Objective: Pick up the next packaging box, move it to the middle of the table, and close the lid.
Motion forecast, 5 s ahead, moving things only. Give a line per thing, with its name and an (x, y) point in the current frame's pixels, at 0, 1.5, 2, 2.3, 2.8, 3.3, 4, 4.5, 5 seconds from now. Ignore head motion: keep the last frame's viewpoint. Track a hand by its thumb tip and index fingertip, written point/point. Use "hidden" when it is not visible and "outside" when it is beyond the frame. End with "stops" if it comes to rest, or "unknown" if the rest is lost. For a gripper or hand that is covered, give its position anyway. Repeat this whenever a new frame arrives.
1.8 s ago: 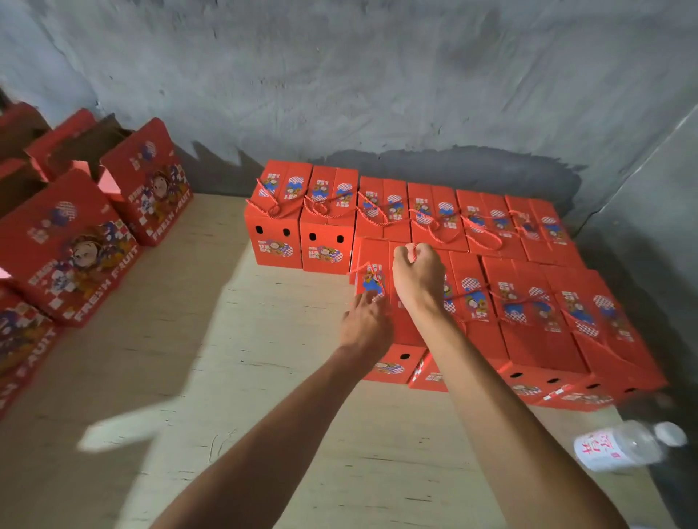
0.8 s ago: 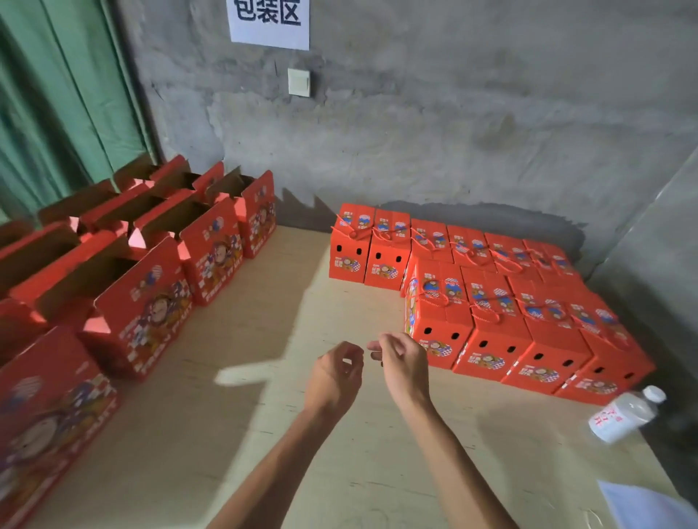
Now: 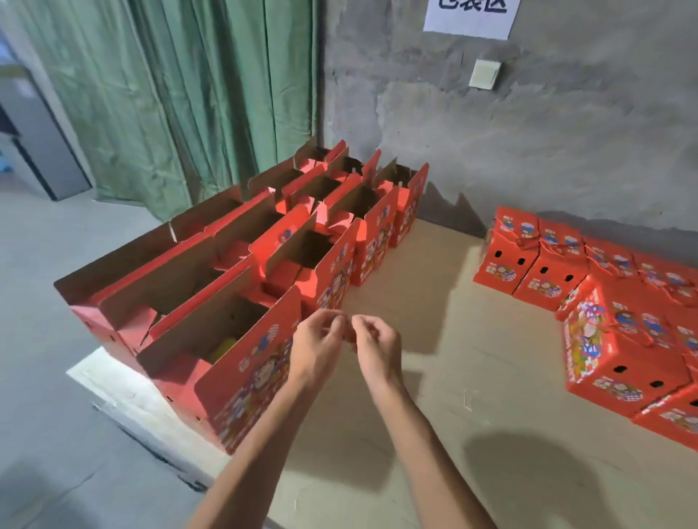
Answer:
red fruit gift box: (224, 365) (271, 381) (401, 436) (483, 466) (539, 466) (546, 462) (548, 447) (555, 451) (557, 457)
left hand: (339, 322)/(348, 322) (255, 302)/(259, 300) (439, 368)/(427, 366) (555, 402)/(546, 406) (616, 400)/(606, 399) (670, 405)/(667, 414) (661, 440)/(671, 399) outside/(665, 449) (613, 418)/(568, 387)
right hand: (356, 322)/(349, 326) (326, 348)/(327, 350) (549, 450)/(540, 446) (697, 515)/(673, 514) outside outside outside (669, 483)/(677, 445) outside

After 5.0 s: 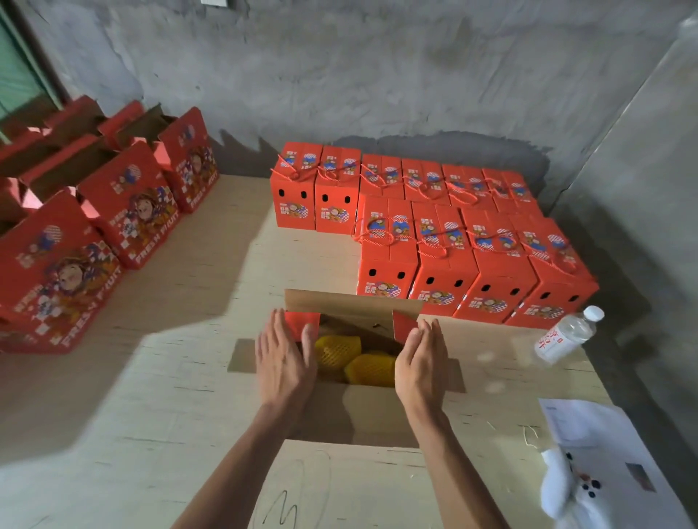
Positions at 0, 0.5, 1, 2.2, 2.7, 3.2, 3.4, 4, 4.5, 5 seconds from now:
left hand: (306, 327)/(279, 311) (322, 343)/(287, 335) (313, 331)/(289, 316) (299, 302)/(296, 306) (327, 354)/(310, 313) (331, 348)/(316, 308) (331, 347)/(316, 309) (329, 345)/(314, 308) (322, 350)/(287, 309) (315, 337)/(320, 337)
right hand: (417, 329)/(424, 320) (403, 341)/(423, 318) (376, 339)/(424, 317) (413, 320)/(410, 316) (381, 347)/(401, 315) (382, 353)/(400, 319) (382, 352)/(398, 319) (402, 313)/(401, 324) (380, 341)/(389, 313) (380, 341)/(386, 315)

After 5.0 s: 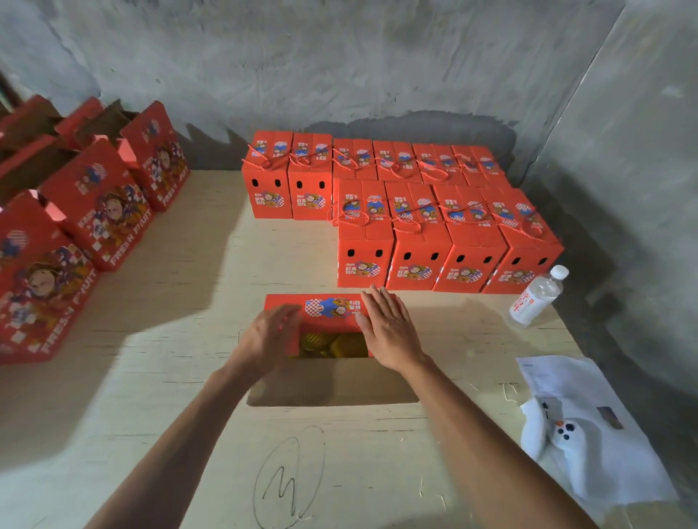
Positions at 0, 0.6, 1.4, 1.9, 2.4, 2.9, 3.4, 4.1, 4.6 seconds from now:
left hand: (296, 315)/(302, 315) (251, 354)/(283, 336) (294, 334)/(267, 294) (316, 328)/(310, 314) (319, 328)/(316, 318) (320, 321)/(318, 322) (327, 321)/(318, 293) (331, 314)/(303, 291) (326, 315)/(290, 302)
right hand: (361, 314)/(365, 290) (399, 351)/(392, 339) (383, 327)/(398, 298) (368, 322)/(379, 313) (373, 315)/(380, 323) (368, 316)/(373, 320) (361, 317)/(367, 294) (353, 315)/(371, 290) (373, 325)/(395, 349)

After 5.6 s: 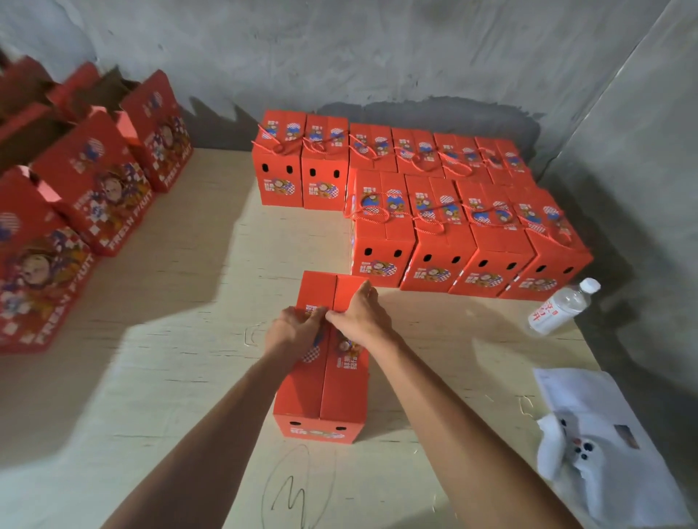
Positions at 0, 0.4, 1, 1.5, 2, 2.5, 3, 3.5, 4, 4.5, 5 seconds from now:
red fruit gift box: (326, 360) (328, 360) (331, 360) (328, 360) (330, 362) (329, 359) (326, 358) (325, 359) (323, 373) (318, 359) (313, 276)
left hand: (322, 307)/(311, 325) (308, 305)/(302, 316) (316, 308)/(303, 286) (328, 331)/(304, 285) (329, 322)/(300, 288) (335, 325)/(310, 313) (336, 329)/(300, 317) (314, 298)/(301, 323) (295, 294)/(302, 305) (294, 251)/(307, 255) (311, 201)/(311, 181)
right hand: (327, 312)/(372, 278) (330, 305)/(374, 279) (330, 301)/(354, 315) (329, 296)/(359, 275) (339, 289)/(347, 267) (355, 305)/(364, 309) (358, 305)/(360, 340) (352, 288)/(346, 304) (288, 273)/(298, 308) (314, 251)/(304, 271) (312, 183)/(302, 191)

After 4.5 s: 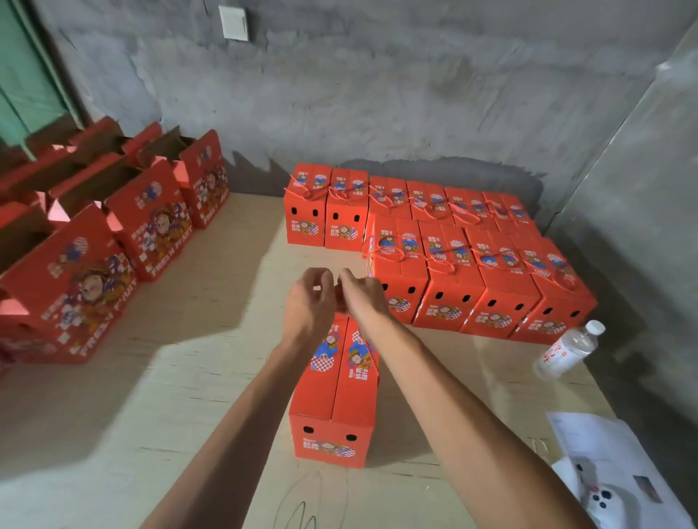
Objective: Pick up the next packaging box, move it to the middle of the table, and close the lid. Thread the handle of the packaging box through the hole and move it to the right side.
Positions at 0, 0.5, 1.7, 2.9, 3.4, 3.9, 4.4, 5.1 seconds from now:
red fruit gift box: (336, 382) (333, 305) (343, 256) stops
red fruit gift box: (63, 286) (63, 286) (63, 286) (63, 286) (60, 285) (111, 290) (279, 327) (370, 358)
left hand: (325, 276)/(335, 281) (339, 237)/(340, 221) (335, 215)/(339, 203) outside outside (24, 240)/(32, 242) (219, 291)/(222, 307) (351, 384)/(355, 407)
right hand: (342, 278)/(332, 294) (340, 222)/(331, 229) (335, 196)/(331, 201) outside/(33, 260) (59, 269)/(78, 262) (135, 254)/(130, 253) (329, 311)/(329, 315) (425, 319)/(418, 313)

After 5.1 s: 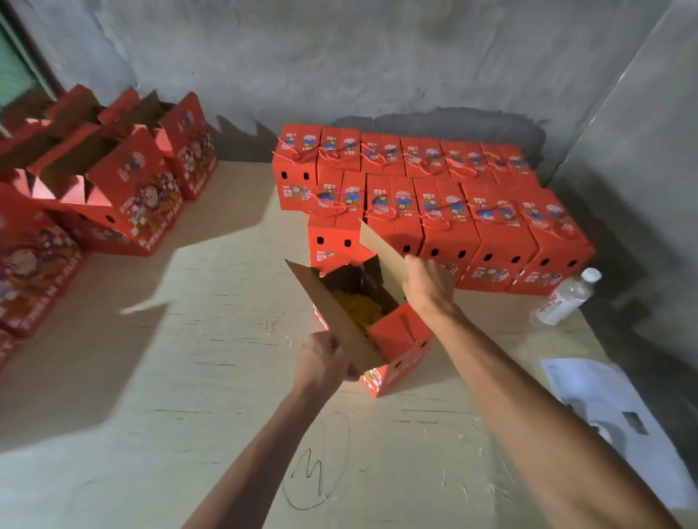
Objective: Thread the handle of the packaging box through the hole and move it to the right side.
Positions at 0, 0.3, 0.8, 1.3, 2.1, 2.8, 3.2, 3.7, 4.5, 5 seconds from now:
red fruit gift box: (365, 316) (367, 315) (370, 312) (372, 315) (359, 328) (344, 332) (345, 331) (345, 327) (342, 340) (344, 339)
left hand: (345, 340)/(350, 362) (337, 333)/(309, 304) (348, 310)/(349, 301) (345, 273)/(340, 237) (309, 298)/(301, 284) (283, 311)/(261, 313) (291, 318)/(276, 281) (295, 293)/(270, 274) (332, 324)/(301, 309) (328, 314)/(302, 301)
right hand: (418, 275)/(410, 269) (356, 280)/(352, 264) (367, 289)/(386, 290) (398, 332)/(443, 321) (423, 335)/(437, 305) (404, 302)/(430, 313) (402, 307)/(412, 287) (404, 296)/(410, 277) (366, 316)/(387, 280) (364, 317)/(384, 284)

